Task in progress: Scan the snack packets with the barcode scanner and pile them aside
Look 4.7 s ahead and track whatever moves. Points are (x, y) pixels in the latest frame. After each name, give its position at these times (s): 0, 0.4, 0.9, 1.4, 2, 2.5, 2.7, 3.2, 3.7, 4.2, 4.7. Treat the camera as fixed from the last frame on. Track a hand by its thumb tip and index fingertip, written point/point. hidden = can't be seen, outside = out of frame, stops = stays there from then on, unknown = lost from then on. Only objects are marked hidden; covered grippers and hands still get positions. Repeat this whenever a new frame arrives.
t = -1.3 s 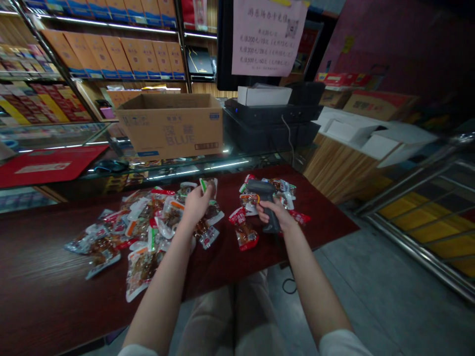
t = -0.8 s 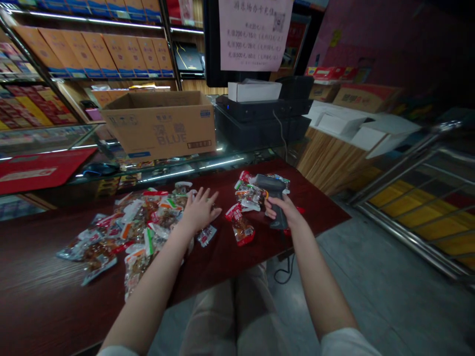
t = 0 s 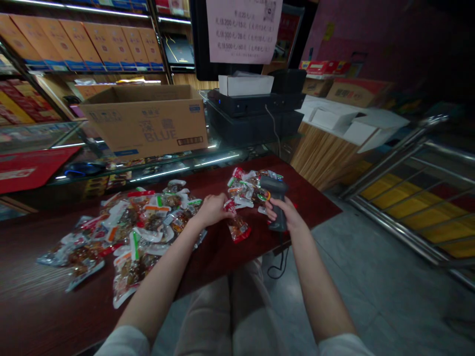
dark gray barcode scanner: (276, 199) (264, 200) (258, 207) (257, 211) (256, 214) (263, 217) (266, 213) (273, 214) (271, 217) (260, 222) (253, 226)
red snack packet: (236, 222) (212, 182) (210, 183) (211, 193) (205, 208) (191, 212) (189, 211) (184, 209) stops
orange-topped clear snack packet: hidden hidden hidden hidden hidden hidden hidden (235, 198) (220, 190) (217, 192) (220, 197)
left hand: (234, 215)/(227, 205) (213, 176)/(205, 172) (213, 177)/(207, 173) (215, 187)/(209, 175) (217, 205)/(206, 192) (203, 210)/(193, 197) (208, 203)/(200, 193) (239, 199)/(232, 193) (230, 189)/(228, 190) (217, 196)/(213, 190) (220, 211)/(221, 186)
right hand: (269, 200)/(271, 201) (256, 201)/(256, 200) (246, 208)/(250, 210) (246, 212)/(247, 210) (245, 215)/(245, 213) (252, 217)/(250, 214) (256, 214)/(254, 211) (263, 214)/(261, 212) (261, 217)/(258, 214) (249, 224)/(248, 221) (241, 228)/(241, 226)

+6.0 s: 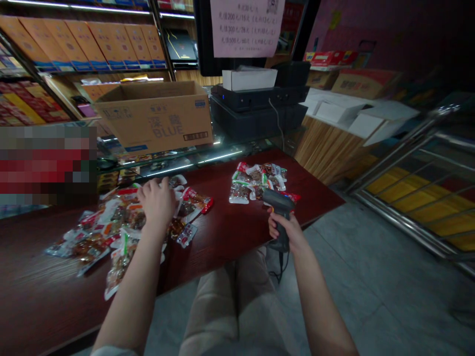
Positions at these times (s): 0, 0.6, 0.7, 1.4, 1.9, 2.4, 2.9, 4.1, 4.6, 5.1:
dark gray barcode scanner: (281, 214) (299, 207) (299, 209) (261, 207) (255, 205) (285, 199) (287, 192) (247, 197) (247, 199) (280, 200)
green-topped clear snack packet: (240, 190) (244, 182) (245, 177) (230, 183) (222, 183) (177, 180) hidden hidden hidden hidden
green-topped clear snack packet: hidden hidden hidden hidden hidden (243, 177) (241, 175) (211, 178) (212, 181) (173, 183)
left hand: (173, 189)/(170, 180) (244, 195)/(235, 188) (245, 190)/(237, 183) (229, 191)/(226, 183) (222, 191)/(218, 182) (192, 188)/(184, 179) (245, 178)/(236, 174) (212, 177)/(205, 179) (209, 180)/(208, 179) (191, 181)/(185, 176)
right hand: (270, 213)/(269, 211) (288, 205)/(286, 205) (287, 208)/(285, 208) (249, 207)/(250, 206) (243, 206)/(247, 208) (275, 199)/(274, 198) (278, 190)/(280, 194) (236, 198)/(237, 198) (235, 200)/(238, 199) (270, 199)/(269, 199)

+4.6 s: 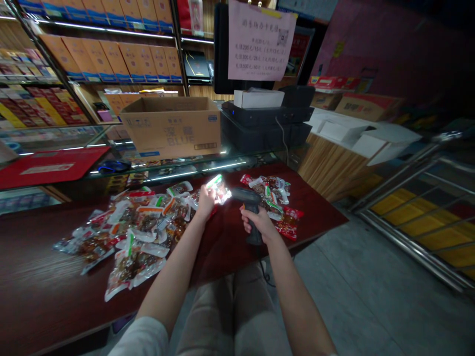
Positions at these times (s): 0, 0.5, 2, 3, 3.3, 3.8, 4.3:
dark gray barcode scanner: (251, 210) (283, 213) (265, 220) (278, 218) (299, 216) (307, 220) (278, 214)
green-topped clear snack packet: (218, 190) (183, 189) hidden hidden hidden hidden hidden
red snack packet: (249, 181) (249, 181) (223, 194) (195, 189) (194, 192) (193, 197) hidden
green-topped clear snack packet: hidden hidden hidden (255, 188) (255, 188) (254, 184) (228, 181)
left hand: (215, 189)/(213, 187) (198, 188)/(192, 183) (217, 185)/(214, 191) (196, 188)/(192, 184) (212, 182)/(209, 172) (254, 188)/(247, 187) (227, 182)/(224, 179)
right hand: (240, 210)/(242, 210) (273, 212)/(272, 212) (253, 221)/(256, 222) (267, 217)/(268, 217) (289, 214)/(289, 215) (296, 219)/(294, 218) (268, 213)/(268, 214)

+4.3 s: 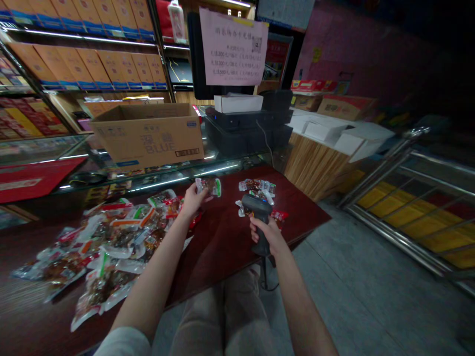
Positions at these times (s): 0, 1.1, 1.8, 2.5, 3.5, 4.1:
dark gray barcode scanner: (260, 218) (243, 223) (279, 220) (286, 217) (241, 210) (243, 209)
green-topped clear snack packet: (209, 187) (204, 198) (196, 201) hidden hidden hidden
clear packet of brown snack: (249, 185) (249, 185) (249, 185) (249, 176) (209, 186) (213, 195)
left hand: (209, 188)/(206, 185) (204, 198)/(204, 193) (216, 195)/(219, 190) (246, 180)/(243, 180) (213, 199)/(213, 190) (211, 199)/(212, 192)
right hand: (248, 217)/(251, 218) (231, 224)/(234, 223) (268, 219)/(268, 219) (276, 214)/(277, 216) (232, 211)/(231, 210) (239, 209)/(234, 209)

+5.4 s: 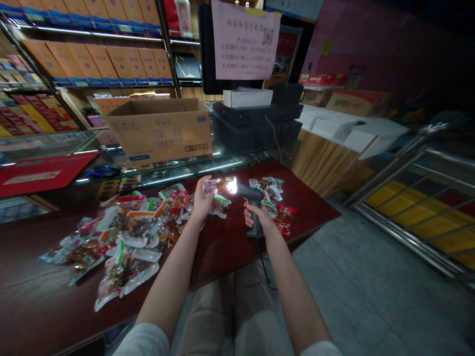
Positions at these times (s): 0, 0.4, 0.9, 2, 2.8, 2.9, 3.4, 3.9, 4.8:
dark gray barcode scanner: (253, 206) (253, 205) (277, 199) (281, 195) (247, 196) (247, 196) (252, 194) (286, 189) (288, 190)
clear packet of brown snack: (220, 185) (191, 187) hidden hidden hidden hidden hidden hidden hidden
orange-topped clear snack packet: hidden hidden (257, 201) (231, 190) (220, 186) (220, 186) (219, 188) (200, 187) hidden
green-topped clear snack packet: hidden hidden hidden (269, 200) (269, 200) (269, 200) (269, 200) (269, 200) (254, 189)
left hand: (216, 191)/(211, 177) (203, 194)/(202, 182) (225, 199)/(222, 200) (228, 185)/(224, 181) (218, 190)/(215, 186) (219, 191)/(215, 187) (213, 190)/(210, 180) (211, 191)/(212, 186) (246, 189)/(243, 186)
right hand: (246, 205)/(246, 205) (248, 205)/(245, 202) (272, 198)/(267, 197) (275, 194)/(272, 192) (241, 197)/(237, 197) (240, 197)/(238, 198) (247, 194)/(242, 192) (283, 188)/(276, 187) (285, 189)/(279, 189)

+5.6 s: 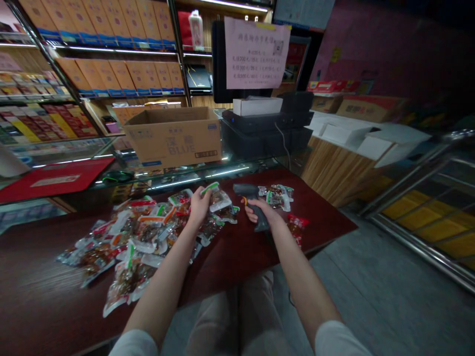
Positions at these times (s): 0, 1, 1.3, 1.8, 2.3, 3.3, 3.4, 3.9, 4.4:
dark gray barcode scanner: (253, 201) (253, 204) (275, 202) (309, 201) (308, 202) (260, 197) (261, 195) (259, 201) (293, 204)
green-topped clear snack packet: (272, 197) (272, 197) (272, 197) (272, 197) (272, 194) (222, 185) (222, 186) (223, 189) (231, 202)
left hand: (211, 189)/(207, 196) (216, 196)/(211, 202) (217, 202)/(214, 203) (251, 208)/(250, 194) (274, 203)/(267, 194) (221, 191)/(214, 189) (221, 192)/(214, 190) (223, 195)/(216, 190) (229, 199)/(230, 193)
right hand: (248, 201)/(243, 201) (246, 205)/(245, 206) (268, 203)/(265, 202) (305, 198)/(302, 199) (303, 200)/(300, 201) (255, 197)/(251, 198) (254, 198)/(251, 200) (253, 203)/(253, 204) (288, 204)/(283, 203)

